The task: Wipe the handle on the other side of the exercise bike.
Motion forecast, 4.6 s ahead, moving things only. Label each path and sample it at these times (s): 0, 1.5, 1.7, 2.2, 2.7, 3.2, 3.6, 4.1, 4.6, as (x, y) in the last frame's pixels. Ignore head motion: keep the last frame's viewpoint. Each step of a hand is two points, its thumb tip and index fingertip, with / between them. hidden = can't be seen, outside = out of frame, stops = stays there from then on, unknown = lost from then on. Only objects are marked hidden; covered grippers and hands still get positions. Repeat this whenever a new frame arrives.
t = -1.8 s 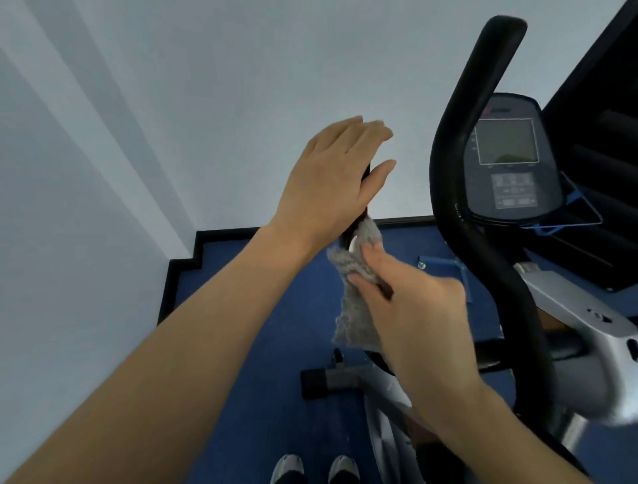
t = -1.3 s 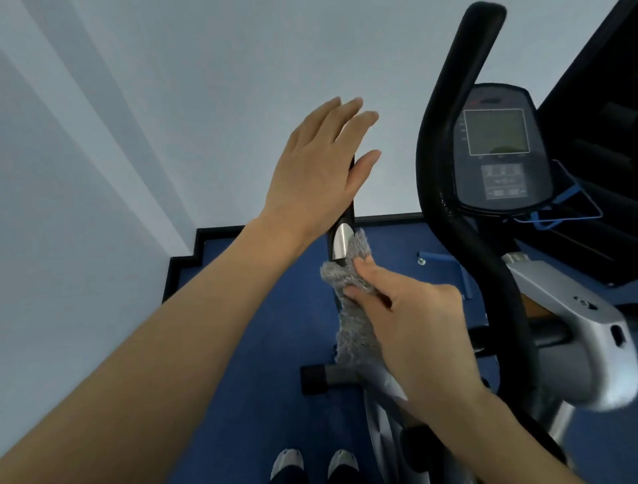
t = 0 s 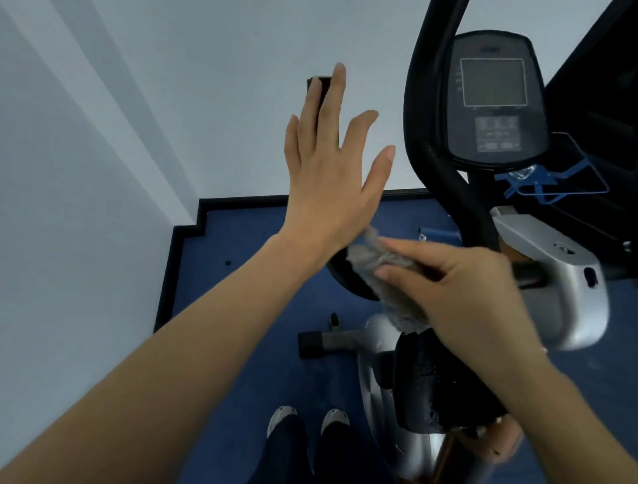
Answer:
gray towel: (384, 277) (414, 287) (473, 296) (492, 288) (498, 311) (530, 257) (477, 243) (574, 254) (516, 264)
left hand: (383, 147)/(373, 122) (378, 146)/(364, 127) (378, 149)/(361, 128) (381, 150)/(361, 130) (375, 145)/(358, 124) (405, 157)/(380, 129) (396, 156)/(375, 136) stops
right hand: (372, 266)/(369, 228) (419, 276)/(389, 257) (465, 280)/(456, 253) (498, 325)/(503, 270) (495, 338)/(495, 306) (546, 248)/(571, 213) (490, 251)/(505, 215) (589, 258)/(620, 226) (524, 262)/(514, 249)

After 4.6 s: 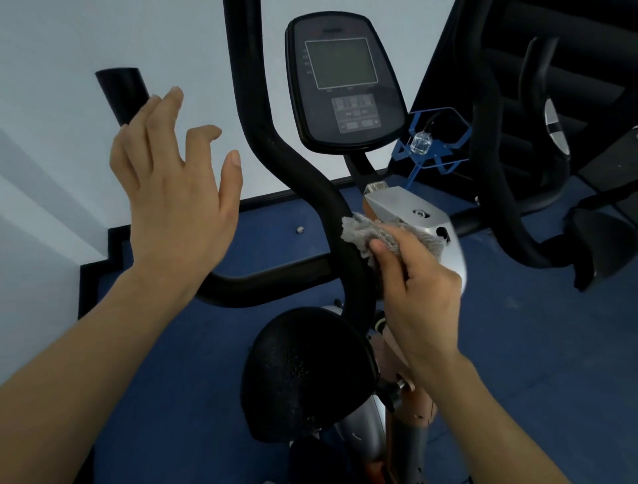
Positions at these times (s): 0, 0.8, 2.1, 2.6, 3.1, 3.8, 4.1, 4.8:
gray towel: (374, 237) (309, 195) (281, 169) (246, 121) (249, 35) outside outside (240, 69)
left hand: (222, 147)/(203, 130) (203, 124)/(180, 99) (177, 69)/(176, 63) (156, 30)/(157, 20) (154, 35)/(157, 23) (151, 35)/(155, 23) (151, 34)/(154, 24) (152, 44)/(155, 29)
right hand: (378, 235)/(372, 224) (324, 212)/(319, 174) (303, 195)/(286, 154) (262, 135)/(251, 86) (265, 41)/outside outside outside (264, 94)/(241, 44)

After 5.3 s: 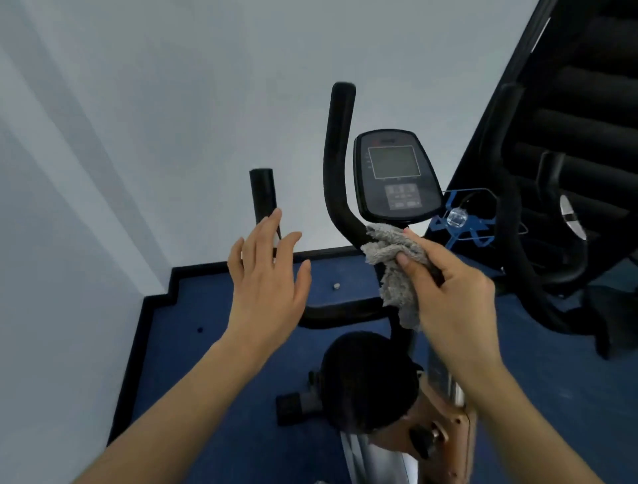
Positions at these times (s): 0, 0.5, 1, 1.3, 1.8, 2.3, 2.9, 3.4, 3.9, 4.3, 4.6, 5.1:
gray towel: (393, 264) (380, 361) (398, 391) (368, 355) (387, 361) (366, 371) (378, 367) (354, 401) (353, 300) (330, 337) outside hidden
left hand: (301, 260)/(295, 236) (316, 280)/(292, 247) (321, 282)/(290, 241) (322, 283)/(290, 243) (322, 283)/(289, 244) (323, 282)/(289, 242) (323, 282)/(288, 243) (323, 276)/(288, 233) (280, 223)/(249, 187) (227, 242)/(191, 180) (149, 449)/(123, 314) unknown
right hand: (401, 254)/(400, 224) (396, 374)/(389, 337) (419, 425)/(388, 378) (385, 353)/(379, 320) (369, 377)/(366, 355) (380, 368)/(382, 338) (349, 377)/(344, 348) (335, 357)/(328, 344) (330, 210)/(330, 205) (301, 196)/(291, 196) unknown

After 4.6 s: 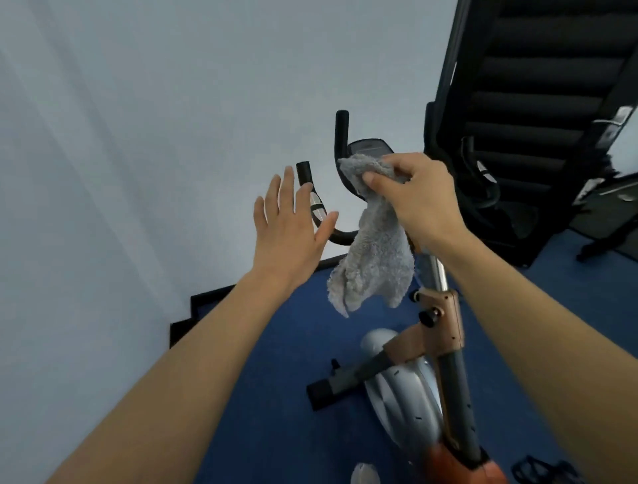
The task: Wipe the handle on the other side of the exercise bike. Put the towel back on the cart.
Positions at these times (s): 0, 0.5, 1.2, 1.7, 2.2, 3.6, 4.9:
gray towel: (375, 239) (577, 451) hidden outside outside (515, 129) (488, 107)
left hand: (329, 210)/(304, 182) (505, 361)/(460, 296) outside outside outside (513, 126)/(491, 125) (496, 117)/(480, 122)
right hand: (365, 169)/(365, 176) (572, 350)/(586, 361) unknown

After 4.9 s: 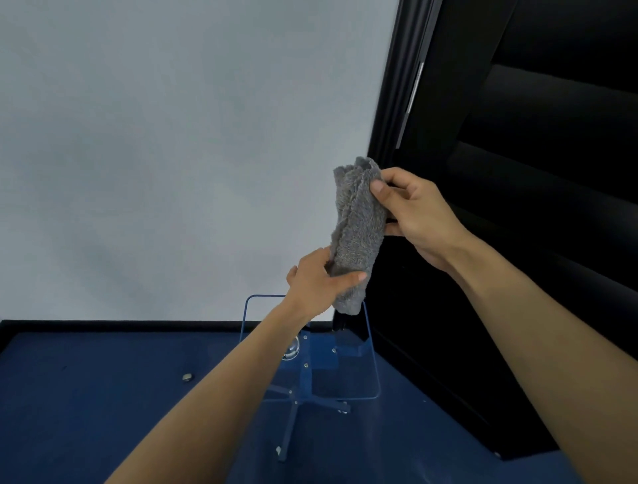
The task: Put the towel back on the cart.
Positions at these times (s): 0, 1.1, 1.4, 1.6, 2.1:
gray towel: (356, 234) (341, 291) (342, 289) (346, 286) (342, 311)
left hand: (372, 270)/(349, 257) (312, 245)/(342, 270) (348, 280)/(327, 263) (354, 284)/(330, 255) (317, 290)/(298, 266)
right hand: (371, 182)/(358, 188) (356, 274)/(351, 259) (375, 258)/(360, 254) (358, 260)/(353, 272) (346, 298)/(346, 296)

